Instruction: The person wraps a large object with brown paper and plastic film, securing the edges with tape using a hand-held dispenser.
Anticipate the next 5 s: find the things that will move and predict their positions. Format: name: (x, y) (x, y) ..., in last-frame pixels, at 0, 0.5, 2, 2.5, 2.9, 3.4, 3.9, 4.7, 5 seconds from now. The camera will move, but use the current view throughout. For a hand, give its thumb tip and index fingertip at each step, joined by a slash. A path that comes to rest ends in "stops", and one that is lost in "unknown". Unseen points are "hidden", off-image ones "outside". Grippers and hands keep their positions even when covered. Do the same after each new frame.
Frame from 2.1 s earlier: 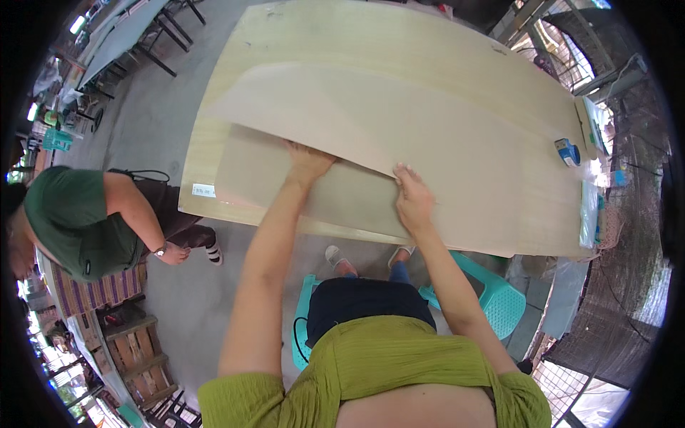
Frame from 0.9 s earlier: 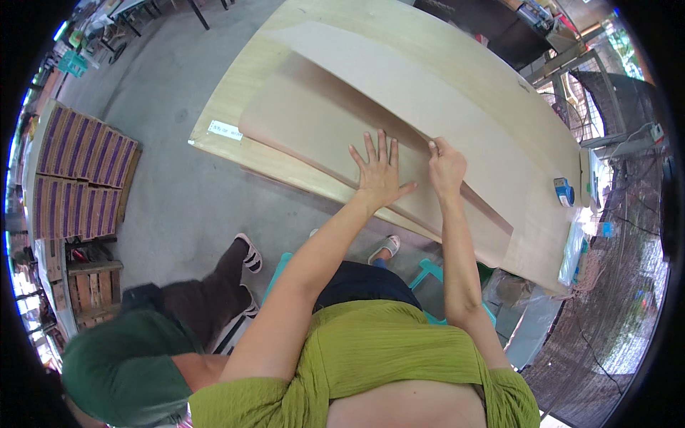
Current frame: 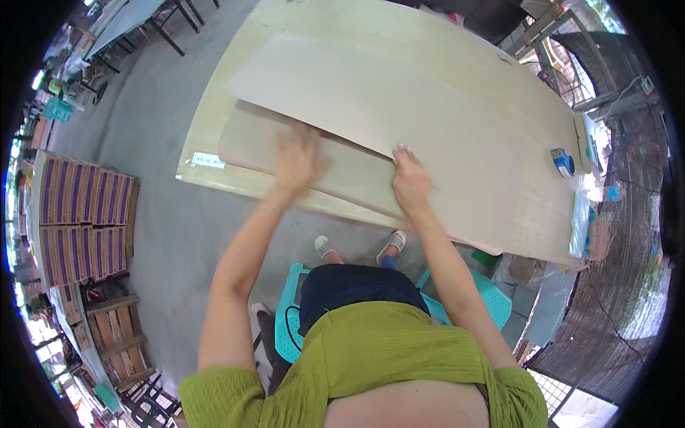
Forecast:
brown paper-wrapped flat package: (379, 131) (384, 131) (391, 141) (391, 141) (385, 135) (392, 139) (392, 137) (378, 135) (402, 144)
left hand: (330, 162)/(309, 129) (466, 251)/(468, 211) (405, 189)/(386, 153) (260, 134)/(232, 119) (312, 193)/(340, 135) (312, 192)/(342, 137) (317, 188)/(342, 135) (320, 185)/(338, 143) (314, 193)/(335, 141)
right hand: (401, 160)/(397, 150) (393, 153)/(397, 156) (400, 155)/(400, 152) (373, 206)/(392, 156) (369, 209)/(384, 157) (432, 227)/(438, 192) (470, 107)/(474, 100) (411, 82)/(424, 81) (510, 145)/(521, 135)

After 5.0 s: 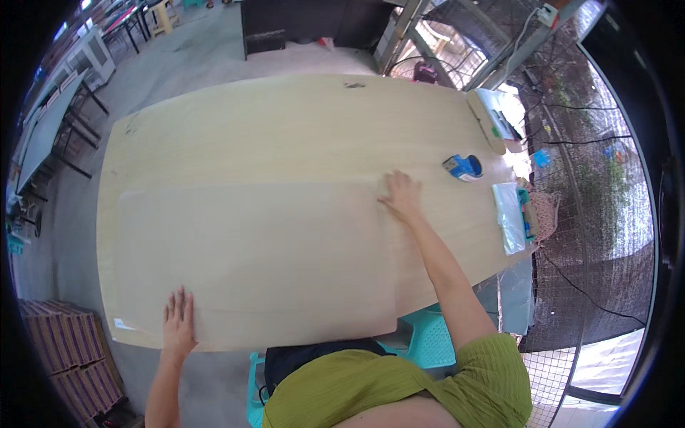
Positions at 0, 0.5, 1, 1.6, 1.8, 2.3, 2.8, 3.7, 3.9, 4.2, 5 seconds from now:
blue hand-held tape dispenser: (463, 168) (465, 171) (430, 179) (213, 309) (214, 309) (218, 308) (206, 312) (196, 305) (195, 307) (196, 306) (266, 326)
left hand: (199, 336)/(190, 292) (189, 329)/(186, 292) (202, 334)/(193, 288) (200, 330)/(194, 286) (201, 322)/(187, 287) (174, 287)/(202, 291) (172, 289)/(172, 291) (146, 278)/(128, 284) (130, 298)/(113, 298) (181, 306)/(176, 286) (181, 292)/(171, 273)
right hand: (385, 194)/(397, 175) (471, 180)/(475, 158) (429, 193)/(435, 156) (236, 318)/(205, 302) (239, 316)/(206, 302) (243, 315)/(210, 301) (230, 319)/(198, 304) (215, 315)/(187, 293) (215, 317)/(186, 295) (218, 316)/(190, 294) (274, 331)/(255, 308)

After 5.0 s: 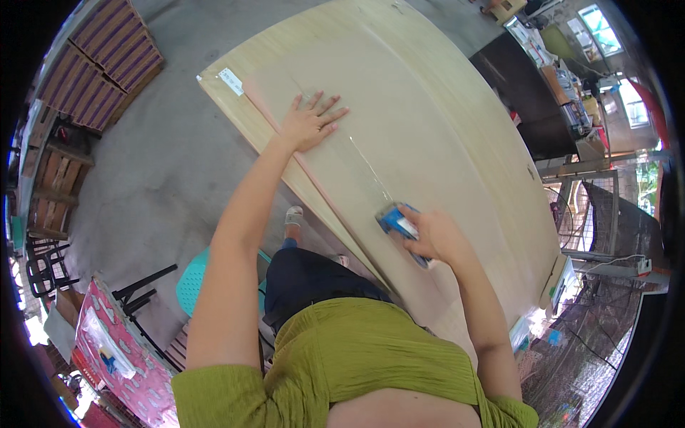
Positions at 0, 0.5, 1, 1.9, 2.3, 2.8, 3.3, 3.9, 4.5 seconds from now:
brown paper-wrapped flat package: (385, 160) (385, 160) (385, 160) (385, 160) (385, 160) (385, 160) (381, 147) (392, 166) (389, 170)
blue hand-held tape dispenser: (402, 227) (430, 271) (451, 306) (492, 301) (411, 213) (355, 130) (288, 59) (412, 221) (431, 250)
left hand: (337, 127)/(347, 108) (378, 216)/(393, 201) (409, 273)/(428, 251) (416, 301)/(437, 277) (413, 303)/(425, 283) (298, 137)/(279, 128) (291, 116)/(261, 109) (286, 112)/(258, 106) (280, 114)/(258, 108)
right hand: (402, 236)/(402, 207) (433, 284)/(430, 252) (451, 318)/(450, 289) (490, 321)/(499, 292) (410, 232)/(425, 202) (359, 159)/(367, 121) (297, 82)/(301, 48) (407, 241)/(425, 215) (425, 270)/(440, 246)

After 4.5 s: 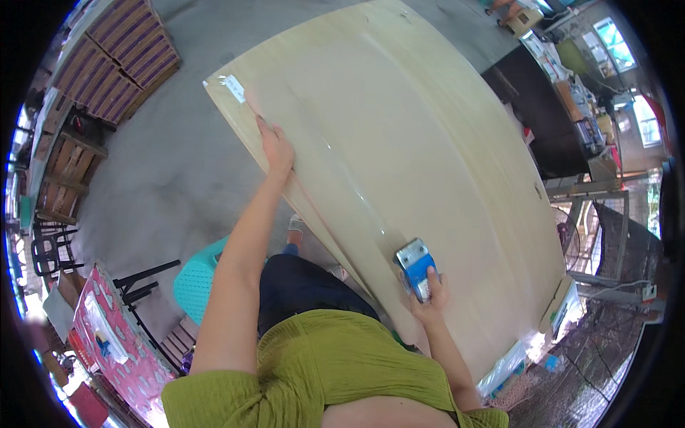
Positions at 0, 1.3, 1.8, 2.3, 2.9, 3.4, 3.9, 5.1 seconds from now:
brown paper-wrapped flat package: (385, 184) (382, 190) (401, 201) (397, 196) (385, 167) (433, 175) (441, 193) (452, 188)
blue hand-held tape dispenser: (418, 269) (424, 280) (481, 342) (477, 354) stops
left hand: (278, 124)/(258, 117) (376, 192)/(376, 153) (412, 342)/(437, 328) (307, 199)/(275, 189) (316, 174)/(291, 164) (402, 118)/(395, 101) (412, 138)/(406, 125) (430, 326)/(425, 302)
right hand: (414, 287)/(428, 264) (409, 291)/(436, 283) (460, 345)/(486, 341) (476, 247)/(493, 232) (456, 170)/(465, 176) (488, 215)/(490, 229) (484, 242)/(486, 246) (470, 287)/(478, 260)

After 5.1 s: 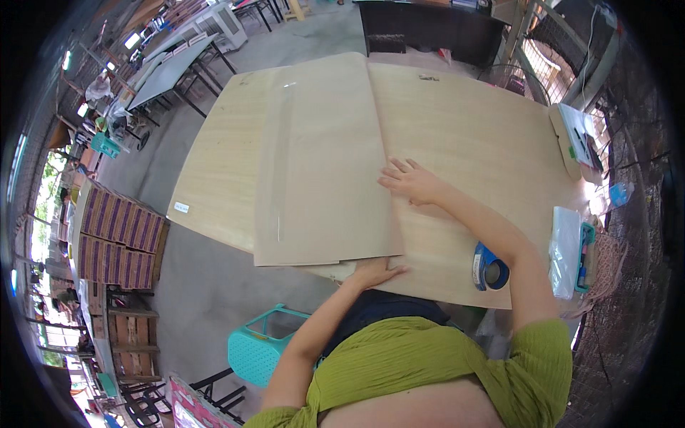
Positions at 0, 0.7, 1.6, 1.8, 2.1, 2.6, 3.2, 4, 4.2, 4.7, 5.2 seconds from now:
brown paper-wrapped flat package: (323, 152) (324, 150) (323, 156) (323, 156) (323, 156) (323, 156) (323, 156) (323, 156) (323, 156) (325, 161) (316, 165)
left hand: (404, 268)/(388, 251) (358, 241)/(351, 230) (378, 207)/(392, 189) (378, 207)/(392, 189) (381, 206)/(394, 187) (374, 201)/(389, 184) (376, 201)/(391, 186) (376, 201)/(389, 184) (374, 203)/(387, 186) (347, 201)/(357, 173) (255, 241)/(286, 214)
right hand: (410, 204)/(379, 177) (390, 218)/(366, 176) (392, 215)/(410, 187) (390, 220)/(410, 195) (350, 245)/(366, 227) (397, 235)/(391, 235) (366, 226)/(362, 226) (392, 215)/(412, 191) (388, 216)/(412, 188) (354, 258)/(384, 232) (267, 272)/(281, 263)

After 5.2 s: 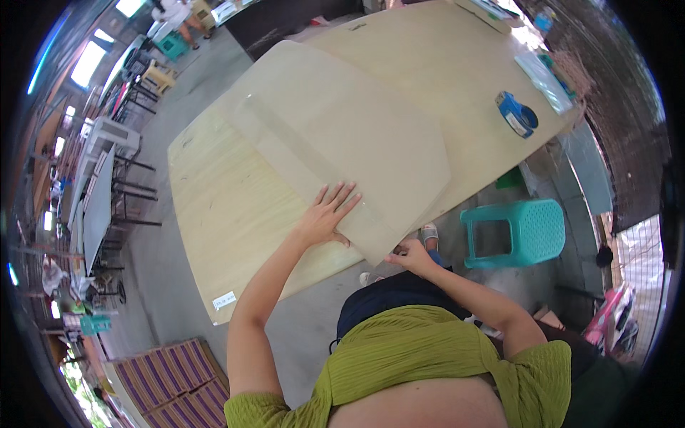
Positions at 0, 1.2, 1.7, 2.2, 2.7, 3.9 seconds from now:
left hand: (346, 249)/(360, 194) (345, 230)/(359, 195) unknown
right hand: (384, 264)/(384, 247) (376, 205)/(380, 190) (436, 196)/(442, 187) (352, 265)/(355, 227) (406, 260)/(411, 221) (375, 218)/(382, 225)

